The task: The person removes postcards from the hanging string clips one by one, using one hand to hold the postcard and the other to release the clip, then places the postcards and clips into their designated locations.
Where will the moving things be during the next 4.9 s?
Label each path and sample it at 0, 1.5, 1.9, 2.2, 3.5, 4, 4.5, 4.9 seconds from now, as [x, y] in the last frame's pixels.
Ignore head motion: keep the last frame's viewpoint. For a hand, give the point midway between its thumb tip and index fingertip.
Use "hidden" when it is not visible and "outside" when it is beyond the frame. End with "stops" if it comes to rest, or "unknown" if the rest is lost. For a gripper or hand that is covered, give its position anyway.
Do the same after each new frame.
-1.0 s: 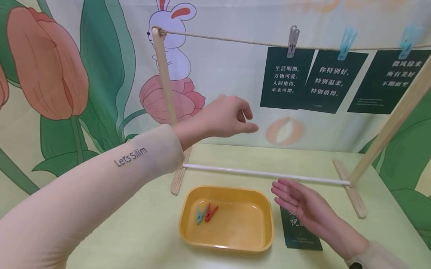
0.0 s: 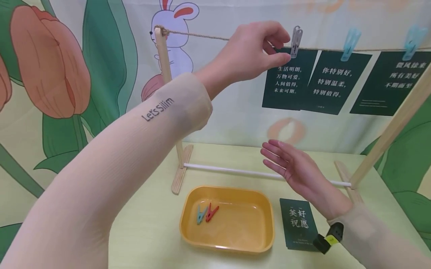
gray clothespin: [296, 42] [296, 43] [295, 42] [295, 43] [296, 30] [285, 32] [269, 52] [259, 68]
green postcard with four text lines: [289, 79] [289, 80] [289, 80] [289, 81] [290, 80] [288, 86] [284, 94] [289, 104]
left hand: [276, 61] [284, 44] [283, 48] [285, 45] [287, 31] [277, 33] [264, 51] [254, 67]
right hand: [261, 140] [267, 104] [267, 102] [267, 103] [267, 105] [268, 110] [265, 119] [269, 129]

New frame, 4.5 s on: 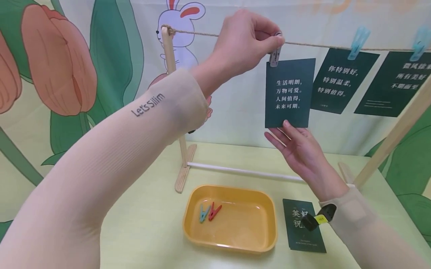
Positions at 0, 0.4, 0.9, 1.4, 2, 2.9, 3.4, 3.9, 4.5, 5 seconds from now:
gray clothespin: [275, 52] [264, 67] [253, 90] [239, 116] [234, 143] [234, 186] [233, 206] [232, 214] [226, 215] [224, 216]
green postcard with four text lines: [290, 93] [295, 104] [296, 118] [297, 132] [298, 152] [301, 182] [302, 197] [303, 208] [303, 217] [306, 221]
left hand: [270, 50] [260, 66] [247, 87] [236, 111] [231, 137] [232, 176] [232, 196] [227, 203] [222, 202] [222, 202]
right hand: [269, 118] [273, 128] [277, 140] [280, 154] [284, 174] [290, 195] [290, 205] [293, 215] [295, 222] [296, 226]

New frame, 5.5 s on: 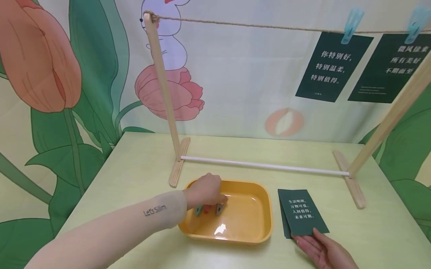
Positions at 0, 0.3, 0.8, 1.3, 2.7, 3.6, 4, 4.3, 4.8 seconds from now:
left hand: [216, 194] [217, 192] [223, 191] [235, 180] [290, 93] [324, 43] [329, 28] [327, 25] [335, 29]
right hand: [293, 221] [292, 221] [290, 226] [286, 220] [282, 151] [285, 114] [289, 105] [291, 101] [294, 95]

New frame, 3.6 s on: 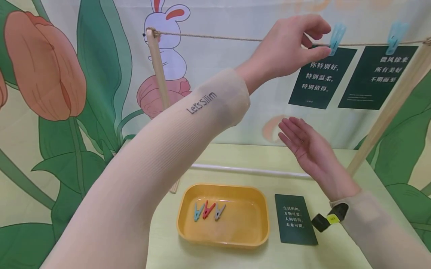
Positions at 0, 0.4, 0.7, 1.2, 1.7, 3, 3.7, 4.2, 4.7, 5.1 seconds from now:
light blue clothespin: [337, 40] [337, 40] [337, 40] [337, 40] [337, 41] [332, 28] [302, 49] [281, 68] [265, 84] [258, 102]
green postcard with three text lines: [322, 78] [322, 78] [322, 78] [322, 78] [322, 78] [317, 81] [310, 91] [307, 101] [294, 114] [289, 129]
left hand: [311, 55] [315, 42] [314, 38] [322, 42] [324, 46] [321, 32] [293, 54] [272, 70] [257, 83] [249, 99]
right hand: [279, 120] [283, 112] [285, 109] [288, 103] [290, 102] [290, 107] [287, 118] [286, 128] [278, 141] [276, 154]

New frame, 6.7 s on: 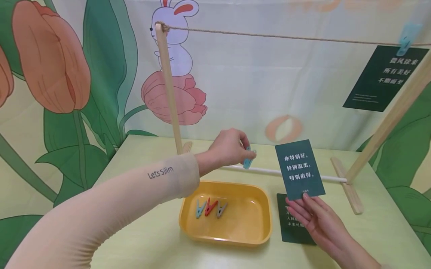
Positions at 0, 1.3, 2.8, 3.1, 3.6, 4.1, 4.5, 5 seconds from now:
light blue clothespin: [249, 158] [244, 189] [238, 213] [237, 214] [237, 213] [239, 212] stops
green postcard with three text lines: [300, 169] [302, 191] [300, 214] [298, 215] stops
left hand: [242, 152] [238, 180] [232, 203] [231, 204] [231, 202] [232, 200] [230, 201] [232, 189]
right hand: [287, 184] [291, 200] [287, 219] [289, 221] [289, 226] [287, 226] [287, 225] [286, 214]

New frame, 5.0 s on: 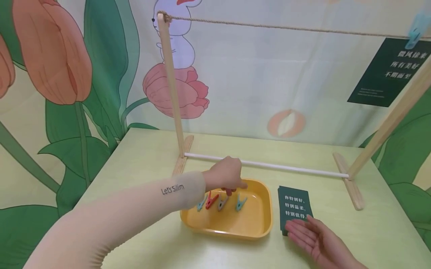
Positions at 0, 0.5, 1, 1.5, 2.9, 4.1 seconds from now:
left hand: [233, 183] [240, 168] [250, 149] [262, 123] [334, 64] [379, 36]
right hand: [286, 208] [287, 190] [290, 174] [293, 159] [317, 119] [339, 103]

